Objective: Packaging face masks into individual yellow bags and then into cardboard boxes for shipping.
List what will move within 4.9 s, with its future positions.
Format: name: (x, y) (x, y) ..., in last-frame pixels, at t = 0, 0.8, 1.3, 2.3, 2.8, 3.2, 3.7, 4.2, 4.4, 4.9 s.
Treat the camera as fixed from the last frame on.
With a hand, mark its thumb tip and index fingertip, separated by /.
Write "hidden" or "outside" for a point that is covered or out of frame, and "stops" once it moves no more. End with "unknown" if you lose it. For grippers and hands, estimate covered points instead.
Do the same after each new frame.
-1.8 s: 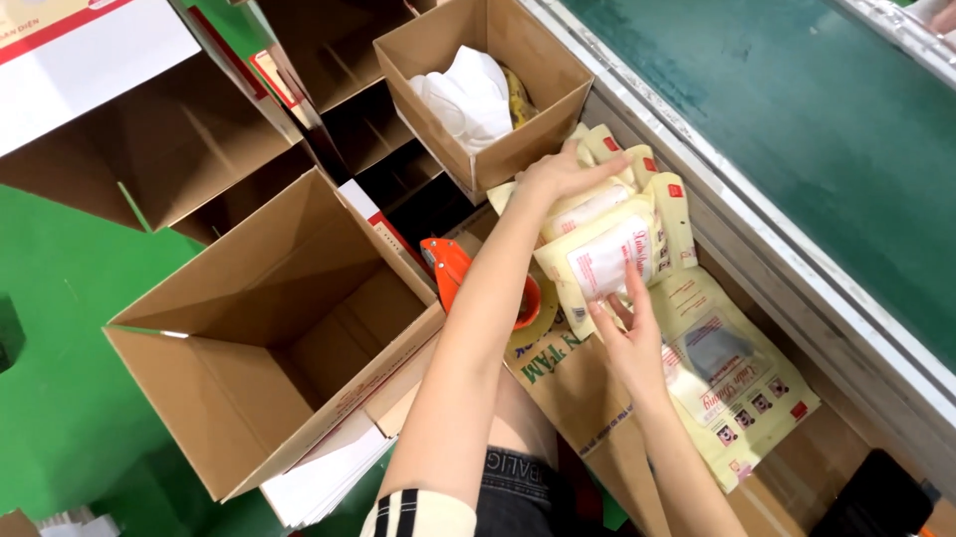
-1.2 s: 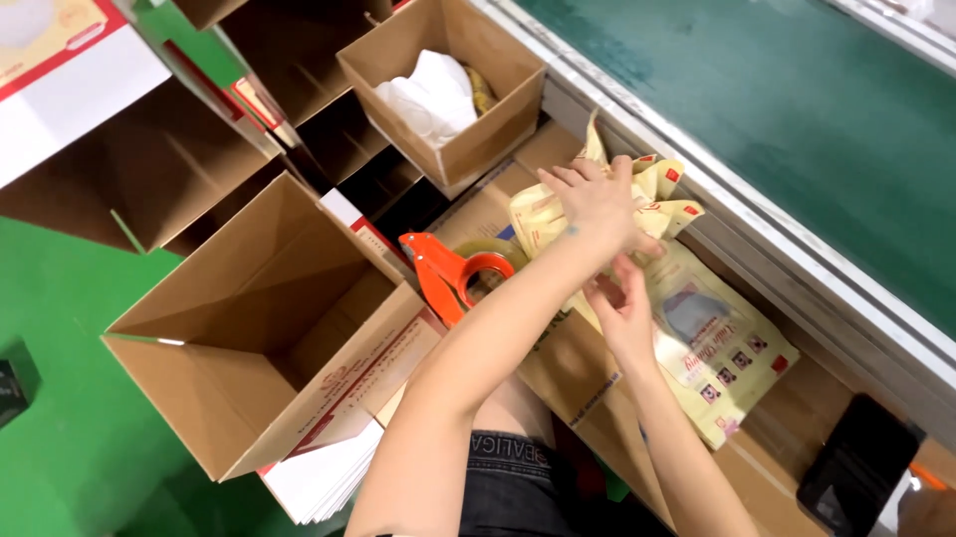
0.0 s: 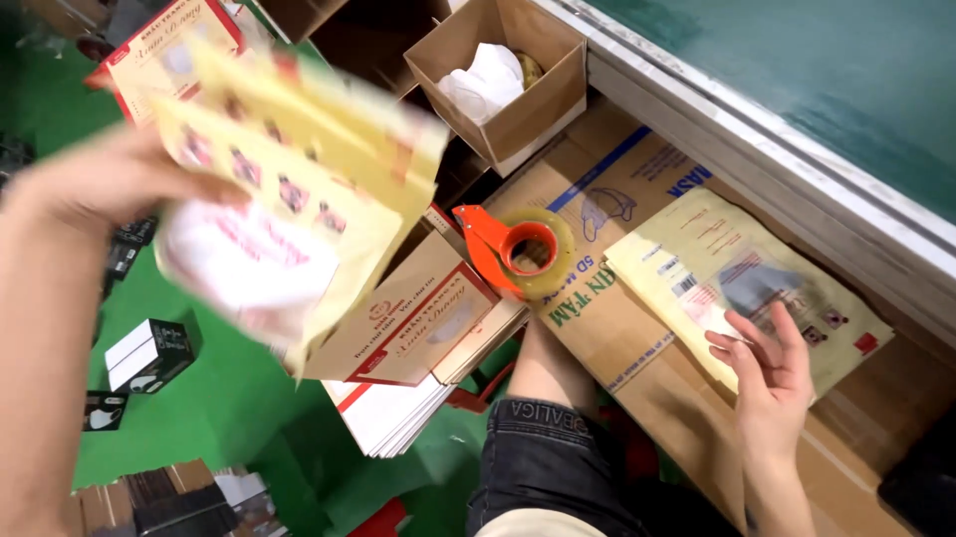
bunch of filled yellow mask bags: (291, 209) (410, 233) hidden hidden hidden hidden hidden hidden hidden hidden
stack of white face masks: hidden hidden outside outside (856, 481) (832, 486) (828, 494) (795, 457) outside outside
yellow mask bag: (747, 295) (747, 295) (747, 295) (747, 295) (747, 295) (747, 295) (747, 295) (747, 295) (747, 295) (708, 278)
left hand: (227, 206)/(261, 138) (404, 248)/(400, 241) (584, 402)/(592, 396) (713, 391)/(723, 341) (739, 459)/(780, 421) (725, 489)/(773, 430) (736, 480)/(775, 436) (739, 456)/(749, 414) (761, 401)/(771, 366) (761, 344)/(755, 321)
right hand: (741, 346)/(778, 303) (739, 369)/(763, 329) (845, 360)/(883, 315) outside (734, 511)/(891, 478) (715, 495)/(879, 473) (709, 497)/(836, 455) (728, 515)/(774, 482) outside outside

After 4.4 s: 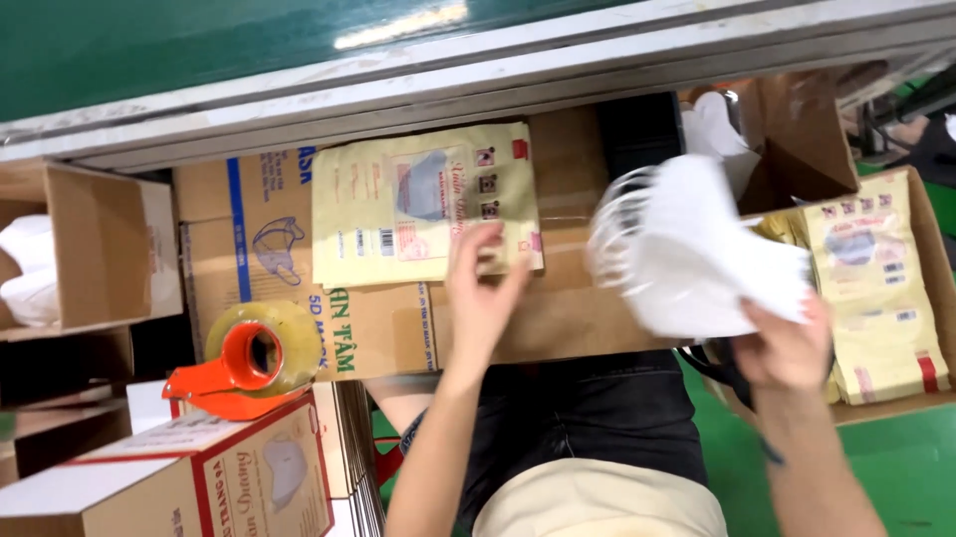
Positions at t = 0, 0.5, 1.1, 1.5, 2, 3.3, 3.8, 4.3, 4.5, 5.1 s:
stack of white face masks: (702, 254) (672, 258) (601, 322) (544, 307) hidden hidden (225, 248) stops
yellow mask bag: (424, 206) (411, 204) (474, 233) (560, 295) (564, 332) (230, 222) (227, 234) stops
stack of white face masks: outside outside outside outside outside outside outside (600, 255) (594, 276) (615, 260)
left hand: (527, 255)/(505, 224) (502, 197)/(480, 187) (534, 309)/(536, 280) (629, 385)/(633, 346) (558, 315)/(555, 295) (245, 211)/(199, 175) (408, 217)/(376, 165) (540, 299)/(535, 264) (573, 308)/(548, 249) (579, 320)/(570, 255)
right hand: (733, 308)/(740, 265) (719, 298)/(727, 256) (622, 319)/(614, 283) (628, 308)/(614, 289) (599, 310)/(593, 275) (538, 100)/outside outside (642, 321)/(643, 190) (606, 338)/(638, 202) (599, 342)/(658, 190)

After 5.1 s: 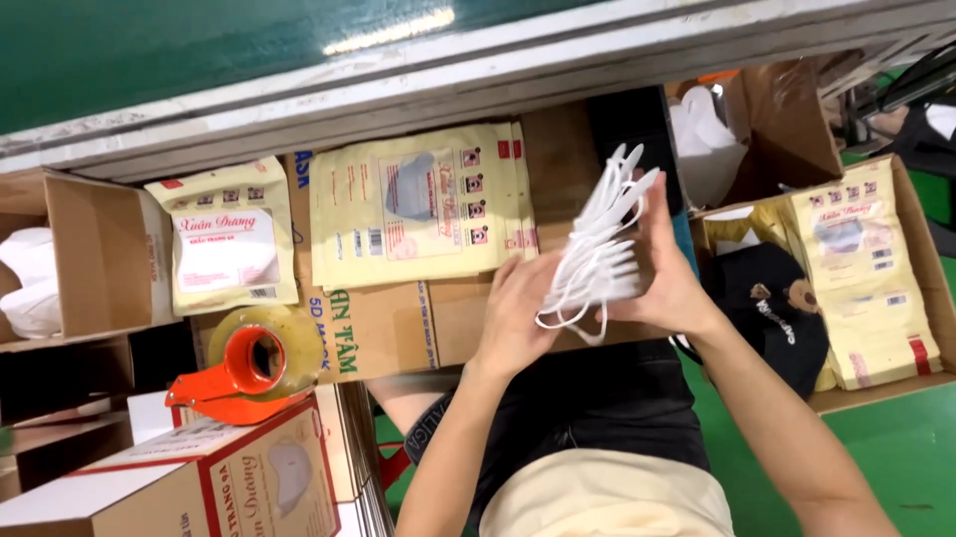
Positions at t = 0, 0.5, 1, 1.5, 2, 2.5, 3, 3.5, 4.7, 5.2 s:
stack of white face masks: (600, 246) (572, 277) (582, 260) (571, 252) (589, 287) (666, 238) (682, 249) (605, 285) hidden hidden
yellow mask bag: (418, 204) (418, 204) (418, 204) (418, 204) (418, 204) (418, 204) (413, 213) (485, 203) (546, 363) (546, 348)
left hand: (571, 312)/(560, 247) (568, 313)/(526, 234) (549, 303)/(519, 231) (554, 301)/(528, 239) (586, 308)/(557, 254) (545, 265)/(520, 234) (514, 207)/(488, 203) (521, 264)/(520, 239) (563, 322)/(548, 307) (548, 335)/(525, 331)
right hand: (591, 332)/(643, 179) (572, 341)/(606, 191) (656, 218)/(646, 213) (580, 327)/(588, 227) (572, 343)/(605, 210) (713, 276)/(719, 249) (729, 283)/(732, 244) (669, 289)/(654, 249) (587, 319)/(579, 300) (564, 320)/(555, 308)

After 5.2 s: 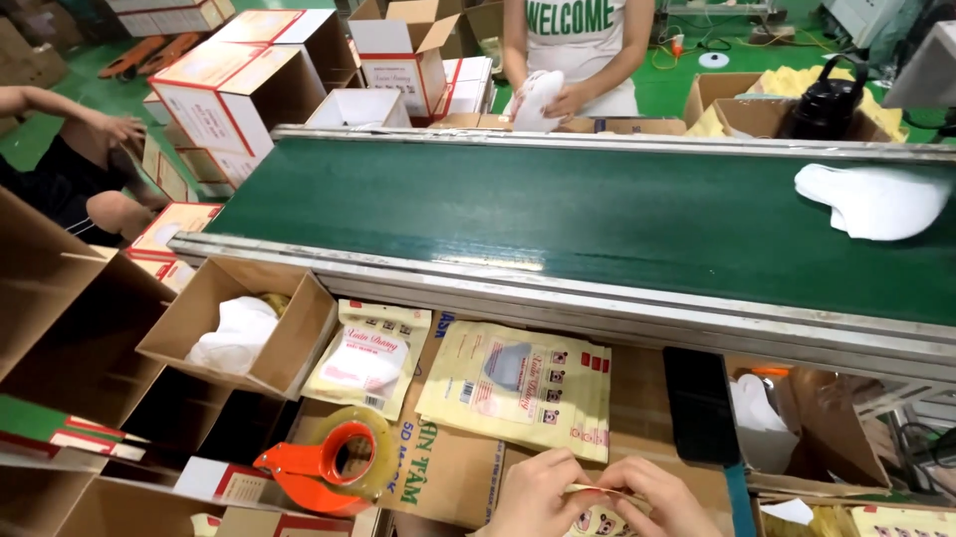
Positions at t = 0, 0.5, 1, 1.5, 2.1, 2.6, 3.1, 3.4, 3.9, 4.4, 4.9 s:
yellow mask bag: (595, 515) (589, 522) (560, 453) (384, 354) (369, 348) stops
stack of white face masks: (874, 200) (874, 200) (874, 200) (874, 200) (874, 200) (874, 200) (874, 200) (874, 200) (850, 188) (691, 186) (624, 441)
left hand: (602, 496)/(582, 489) (581, 497)/(561, 491) (547, 477)/(532, 434) (361, 353)/(336, 318) (434, 412)/(433, 382) (559, 503)/(557, 493) (556, 505)/(555, 490) (554, 506)/(555, 489) (539, 515)/(542, 494) (543, 487)/(544, 468) (582, 477)/(577, 431)
right hand: (612, 503)/(607, 488) (651, 504)/(641, 489) (636, 456)/(629, 437) (665, 494)/(664, 466) (608, 479)/(605, 454) (596, 480)/(595, 466) (592, 454)/(593, 437) (606, 319)/(604, 300) (741, 213)/(803, 148) (698, 237)/(693, 199) (661, 519)/(684, 390)

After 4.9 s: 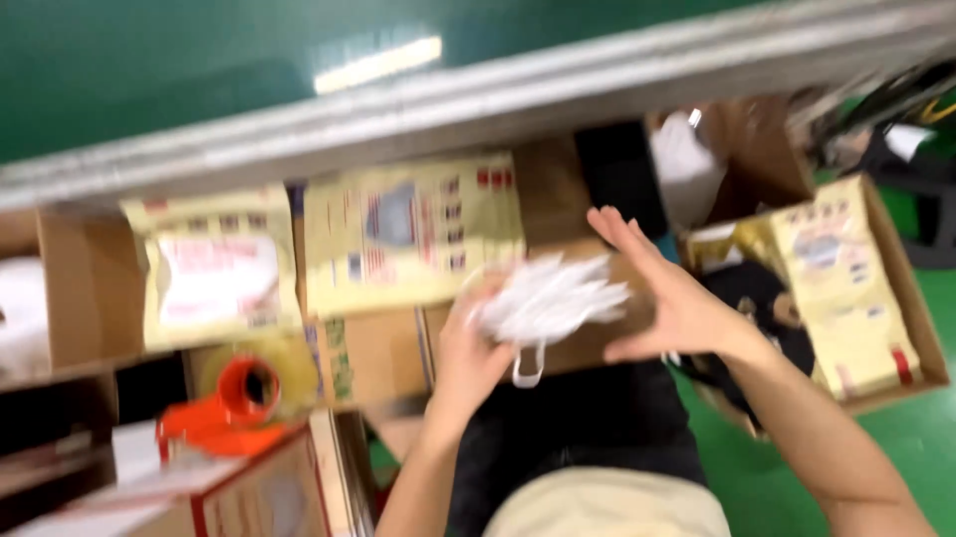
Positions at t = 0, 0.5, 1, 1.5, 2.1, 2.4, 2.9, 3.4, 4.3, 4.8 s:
stack of white face masks: (550, 301) (565, 322) (572, 337) (588, 311) (638, 304) (564, 358) (530, 330) (516, 341) (490, 361) (244, 285)
yellow mask bag: (412, 231) (412, 231) (412, 231) (412, 231) (395, 253) (445, 256) (546, 316) (544, 367) (515, 322) (235, 276)
left hand: (518, 334)/(498, 291) (562, 352)/(541, 302) (577, 358)/(536, 318) (531, 340)/(492, 299) (457, 259)/(447, 248) (484, 327)/(480, 304) (617, 399)/(619, 364) (548, 349)/(542, 327) (476, 352)/(440, 300) (223, 283)/(147, 253)
right hand: (607, 355)/(607, 209) (564, 377)/(579, 248) (555, 392)/(574, 279) (641, 334)/(637, 299) (686, 333)/(682, 288) (603, 345)/(588, 311) (613, 329)/(606, 306) (583, 350)/(582, 305) (608, 328)/(603, 292) (585, 329)/(581, 287)

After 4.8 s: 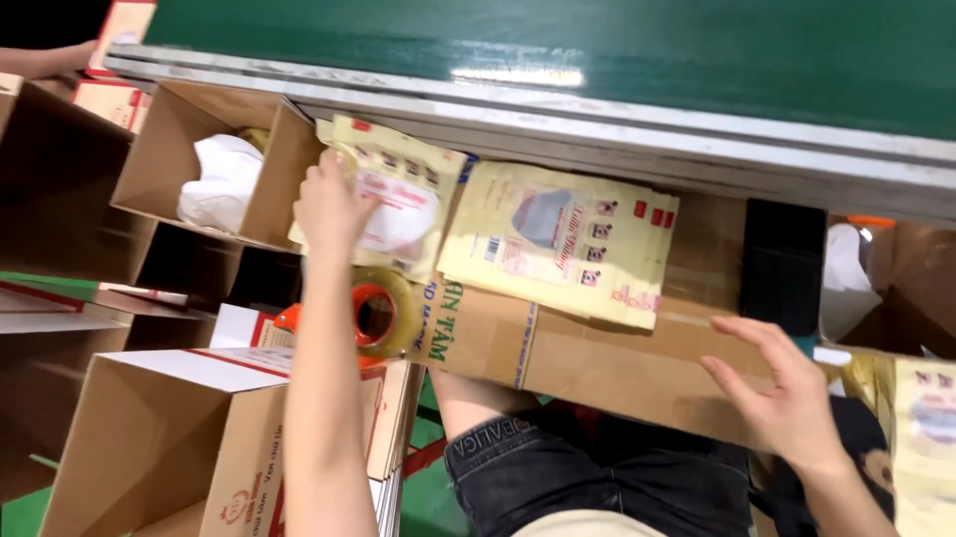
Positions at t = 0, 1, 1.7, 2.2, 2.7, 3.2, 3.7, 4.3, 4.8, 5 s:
stack of white face masks: (394, 209) (380, 231) stops
yellow mask bag: (388, 198) (379, 224) stops
left hand: (378, 201)/(334, 153) (583, 355)/(580, 345) stops
right hand: (708, 365)/(720, 324) (670, 297)/(679, 278) stops

